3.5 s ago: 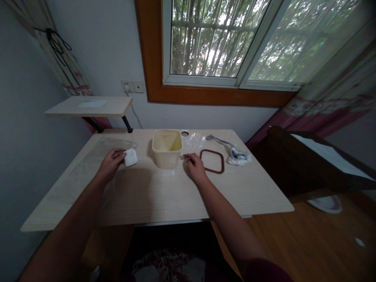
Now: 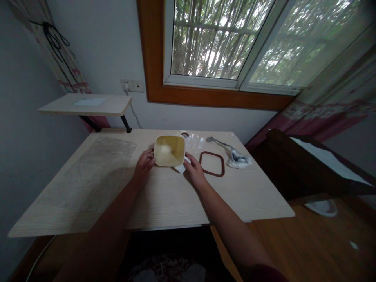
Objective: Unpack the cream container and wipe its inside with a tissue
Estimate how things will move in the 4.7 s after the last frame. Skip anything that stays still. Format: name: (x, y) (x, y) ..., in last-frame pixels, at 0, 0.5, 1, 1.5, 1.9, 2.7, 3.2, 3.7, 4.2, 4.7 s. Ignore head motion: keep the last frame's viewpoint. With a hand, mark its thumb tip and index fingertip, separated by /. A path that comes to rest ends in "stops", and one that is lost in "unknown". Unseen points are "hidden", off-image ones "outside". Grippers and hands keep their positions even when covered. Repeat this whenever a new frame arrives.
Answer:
folded white tissue: (181, 167) (184, 162) (176, 156) (160, 160) (167, 158) (166, 158) (162, 160) (161, 160) (162, 160) (166, 160)
right hand: (184, 160)/(182, 159) (187, 159)/(185, 158) (179, 163)/(175, 157) (159, 167)/(161, 157) (165, 167)/(167, 155) (170, 168)/(167, 156) (167, 170)/(164, 157) (166, 170)/(164, 157) (166, 170)/(165, 156) (169, 169)/(169, 156)

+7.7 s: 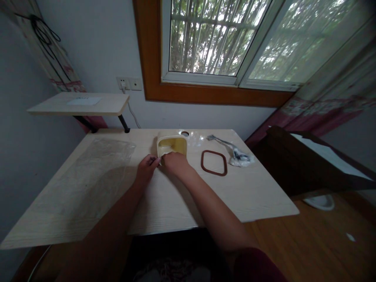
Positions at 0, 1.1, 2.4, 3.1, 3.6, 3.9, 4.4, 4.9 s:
right hand: (162, 161)/(166, 161) (167, 154)/(170, 152) (162, 154)/(166, 152) (162, 158)/(161, 152) (167, 167)/(161, 162) (161, 163)/(161, 161) (158, 156)/(160, 153) (159, 156)/(160, 151)

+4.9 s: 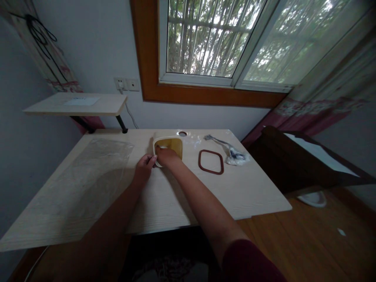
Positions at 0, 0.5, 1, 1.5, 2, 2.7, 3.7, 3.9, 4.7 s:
folded white tissue: (157, 151) (156, 152) (156, 158) (155, 159) (155, 157) (155, 155) hidden hidden (156, 162)
left hand: (156, 156)/(154, 162) (154, 156)/(153, 160) (153, 156)/(152, 161) (151, 155)/(151, 160) (151, 155)/(151, 160) (151, 155)/(148, 158) (152, 156)/(148, 157) (151, 156)/(148, 157) (152, 157)/(151, 160)
right hand: (157, 155)/(158, 151) (155, 155)/(157, 152) (158, 161)/(158, 157) (157, 162)/(158, 159) (159, 158)/(158, 156) (157, 157)/(158, 156) (155, 154)/(157, 152) (155, 154)/(157, 152) (163, 176)/(158, 164)

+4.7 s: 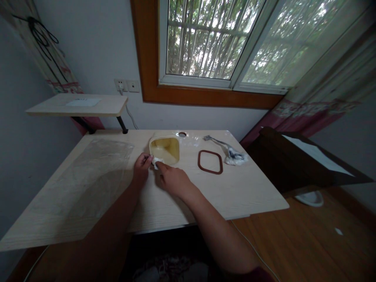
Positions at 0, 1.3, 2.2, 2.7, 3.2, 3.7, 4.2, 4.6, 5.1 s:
folded white tissue: (156, 162) (169, 158) (170, 158) (168, 159) (160, 161) (162, 160) (164, 159) (168, 158) (170, 159)
right hand: (164, 176)/(158, 164) (169, 171)/(168, 160) (169, 172)/(168, 160) (169, 172)/(168, 160) (163, 175)/(162, 161) (164, 175)/(163, 161) (165, 174)/(164, 162) (167, 173)/(167, 161) (169, 172)/(169, 160)

